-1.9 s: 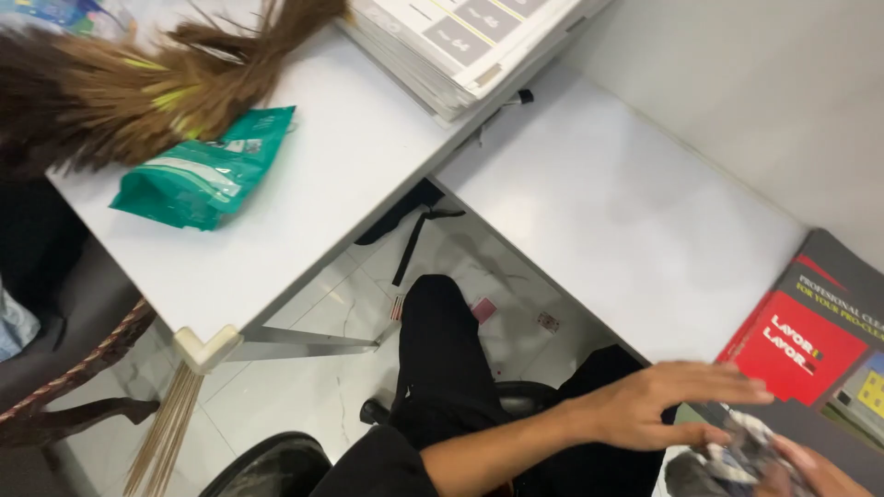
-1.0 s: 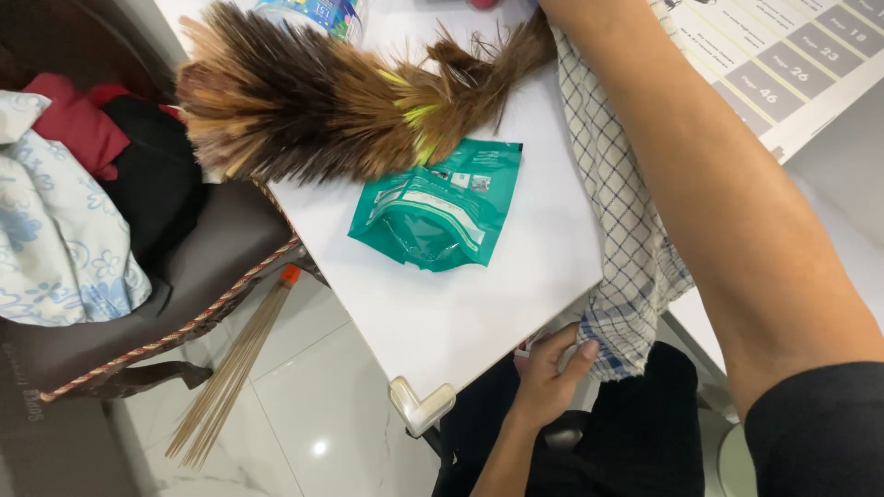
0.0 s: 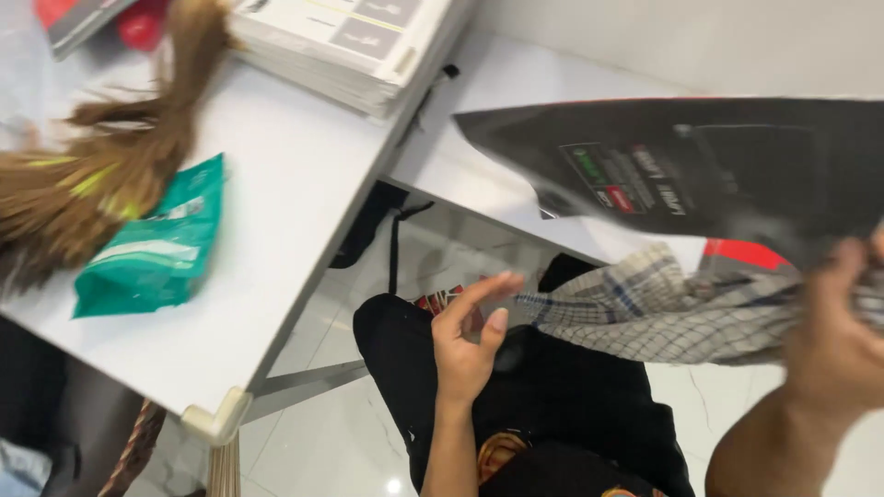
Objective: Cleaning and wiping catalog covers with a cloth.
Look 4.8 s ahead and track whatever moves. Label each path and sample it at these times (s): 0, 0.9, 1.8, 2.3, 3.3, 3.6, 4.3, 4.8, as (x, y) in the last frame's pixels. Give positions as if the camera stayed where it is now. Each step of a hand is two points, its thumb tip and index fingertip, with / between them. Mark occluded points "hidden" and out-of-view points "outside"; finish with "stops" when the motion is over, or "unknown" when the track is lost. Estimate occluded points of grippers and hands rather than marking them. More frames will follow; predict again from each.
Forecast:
white checkered cloth: (677, 315) (635, 276) (552, 277) (592, 266) (590, 277) (602, 256) (594, 256) (577, 252)
grey and red Lavor catalog: (677, 173) (573, 216) (576, 210) (568, 215) (571, 214) (577, 196) (574, 197) (580, 184)
left hand: (503, 308)/(497, 277) (511, 227)/(464, 195) (497, 217)/(453, 183) (499, 215)/(457, 180) (493, 219)/(451, 185) (510, 231)/(452, 187) (509, 228)/(460, 182) (509, 219)/(460, 173)
right hand: (828, 278)/(830, 260) (590, 206)/(620, 170) (521, 200)/(504, 169) (570, 176)/(569, 140) (558, 210)/(561, 178) (591, 175)/(604, 143) (554, 168)/(557, 138) (558, 178)/(565, 140)

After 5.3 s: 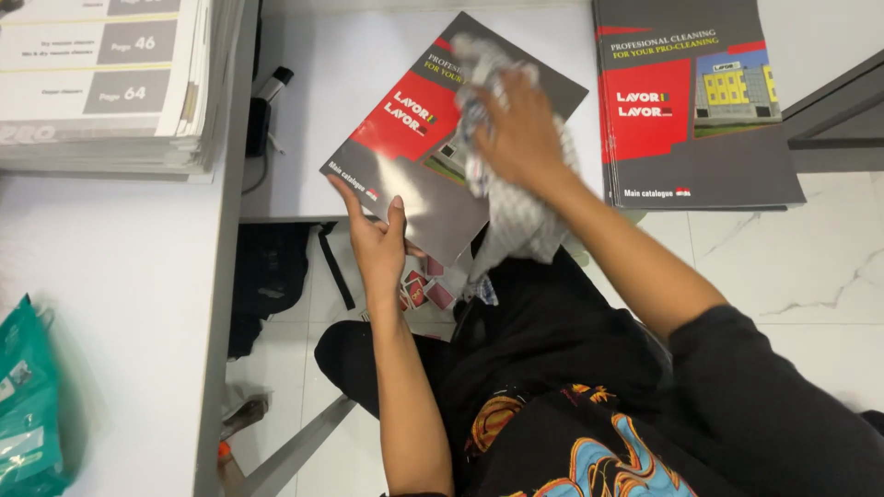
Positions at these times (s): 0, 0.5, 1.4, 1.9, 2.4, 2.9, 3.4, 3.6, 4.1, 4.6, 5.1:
white checkered cloth: (518, 193) (497, 197) (492, 193) (527, 214) (615, 240) (507, 272) (473, 194) (474, 217) (493, 201) (496, 207) (533, 317)
grey and red Lavor catalog: (453, 138) (452, 140) (451, 144) (459, 150) (408, 126) (396, 144) (388, 145) (381, 138) (391, 150) (400, 154) (411, 183)
left hand: (401, 209)/(325, 184) (402, 207)/(329, 180) (398, 213)/(324, 184) (406, 219)/(325, 203) (418, 273)/(412, 241) (426, 253)/(436, 232) (423, 253)/(436, 232) (420, 249)/(436, 230) (425, 246)/(445, 218) (424, 254)/(443, 214) (411, 277)/(411, 239)
right hand: (476, 132)/(474, 88) (447, 167)/(447, 120) (427, 144)/(404, 113) (490, 180)/(472, 151) (718, 182)/(695, 159) (424, 205)/(384, 181) (370, 124)/(329, 102) (357, 130)/(316, 112) (424, 126)/(390, 100) (441, 154)/(416, 121) (554, 314)/(530, 281)

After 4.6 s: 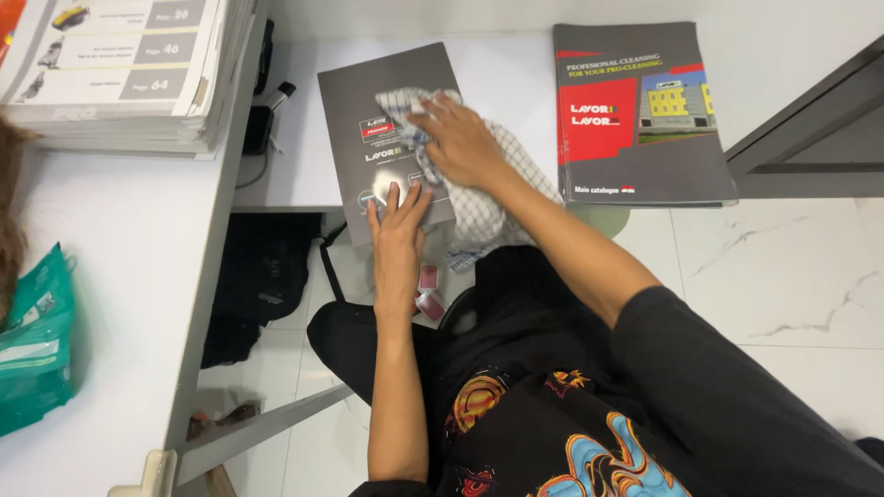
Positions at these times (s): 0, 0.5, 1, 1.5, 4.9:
white checkered cloth: (483, 193) (516, 286) (598, 285) (638, 283) (471, 173)
grey and red Lavor catalog: (394, 138) (382, 132) (519, 138) (617, 139) (608, 129)
left hand: (416, 228)/(431, 191) (393, 219)/(391, 180) (548, 232)/(462, 206) (559, 212)/(570, 177) (310, 278)/(291, 242)
right hand: (432, 146)/(411, 118) (534, 282)/(512, 253) (628, 222)/(625, 190) (670, 226)/(694, 193) (542, 61)/(535, 54)

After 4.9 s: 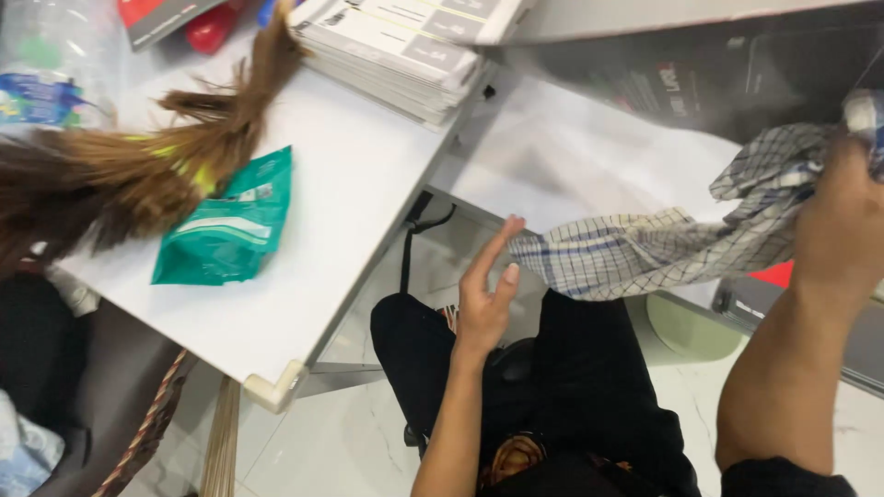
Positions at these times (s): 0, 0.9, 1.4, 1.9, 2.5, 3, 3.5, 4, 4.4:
white checkered cloth: (677, 242) (674, 281) (658, 267) (638, 277) (676, 270) (610, 266) (624, 272) (625, 268) (628, 263)
grey and red Lavor catalog: (691, 76) (624, 214) (627, 217) (625, 216) (618, 206) (626, 200) stops
left hand: (516, 263)/(504, 219) (562, 210)/(547, 180) (553, 217)/(554, 200) (547, 213)/(546, 195) (541, 202)/(528, 170) (545, 208)/(533, 176) (543, 206)/(529, 170) (547, 202)/(534, 169) (549, 206)/(537, 169)
right hand: (848, 181)/(842, 169) (701, 188)/(734, 175) (608, 174)/(616, 147) (607, 184)/(615, 150) (609, 220)/(618, 180) (613, 169)/(623, 137) (601, 180)/(613, 146) (632, 204)/(650, 169) (610, 170)/(618, 134)

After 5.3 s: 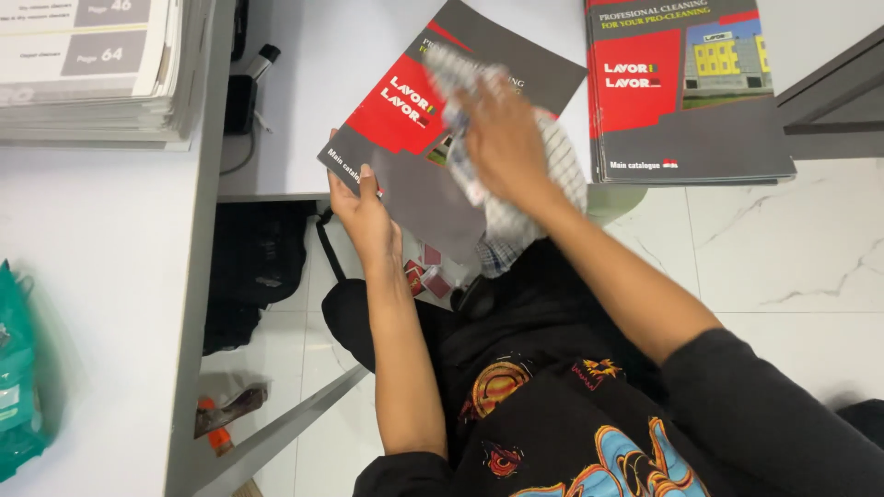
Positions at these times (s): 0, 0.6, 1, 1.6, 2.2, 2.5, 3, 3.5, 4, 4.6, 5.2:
white checkered cloth: (518, 179) (652, 177) (499, 236) (507, 166) (497, 187) (495, 190) (505, 181) (506, 177) (525, 162) (512, 205) (511, 172)
grey and red Lavor catalog: (453, 127) (463, 87) (416, 114) (425, 122) (429, 120) (433, 116) (430, 116) (437, 112) (445, 106) (449, 106) (438, 116)
left hand: (373, 167)/(337, 134) (466, 218)/(496, 201) (457, 226)/(462, 194) (469, 229)/(472, 191) (469, 231)/(470, 197) (463, 232)/(468, 199) (465, 229)/(471, 193) (468, 228)/(476, 194) (471, 229)/(482, 188) (467, 221)/(477, 186) (467, 219)/(477, 183)
right hand: (467, 138)/(457, 97) (690, 154)/(677, 116) (423, 148)/(391, 130) (413, 55)/(390, 29) (393, 108)/(365, 76) (390, 124)/(359, 97) (403, 117)/(368, 99) (432, 117)/(394, 97) (468, 76)/(455, 40) (413, 121)/(382, 92) (429, 70)/(417, 32)

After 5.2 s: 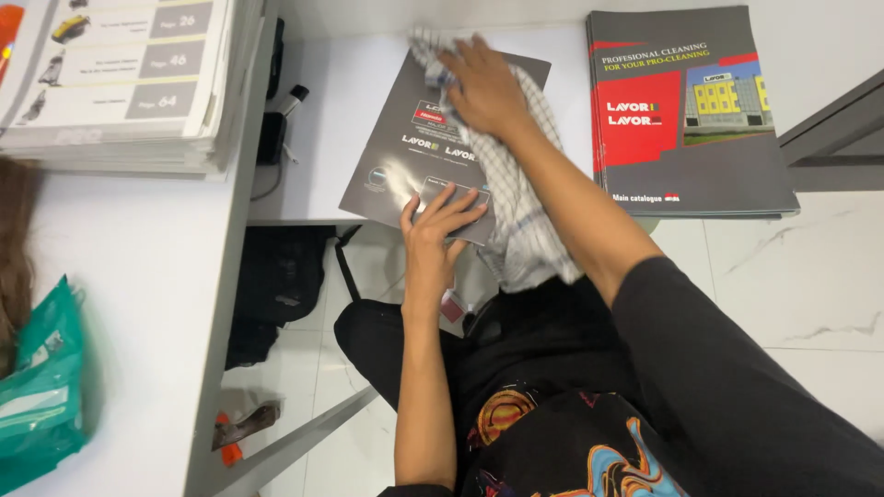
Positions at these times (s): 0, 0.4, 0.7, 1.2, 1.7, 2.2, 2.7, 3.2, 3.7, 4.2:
white checkered cloth: (518, 193) (506, 187) (491, 214) (474, 241) (504, 182) (528, 185) (540, 303) (674, 302) (700, 288) (710, 296)
grey and red Lavor catalog: (445, 142) (451, 135) (482, 174) (465, 168) (443, 151) (444, 149) (464, 172) (617, 177) (685, 112) (691, 106)
left hand: (471, 238)/(481, 204) (465, 230)/(480, 205) (431, 232)/(432, 219) (376, 212)/(367, 191) (385, 217)/(376, 202) (381, 216)/(371, 204) (416, 235)/(347, 207) (567, 238)/(479, 207) (615, 222)/(611, 190) (622, 216)/(617, 187)
right hand: (441, 98)/(429, 63) (465, 135)/(453, 105) (512, 213)/(487, 177) (396, 187)/(366, 158) (436, 114)/(409, 87) (476, 148)/(456, 117) (528, 308)/(538, 242) (676, 296)/(722, 232) (750, 222)/(770, 188) (753, 218)/(770, 186)

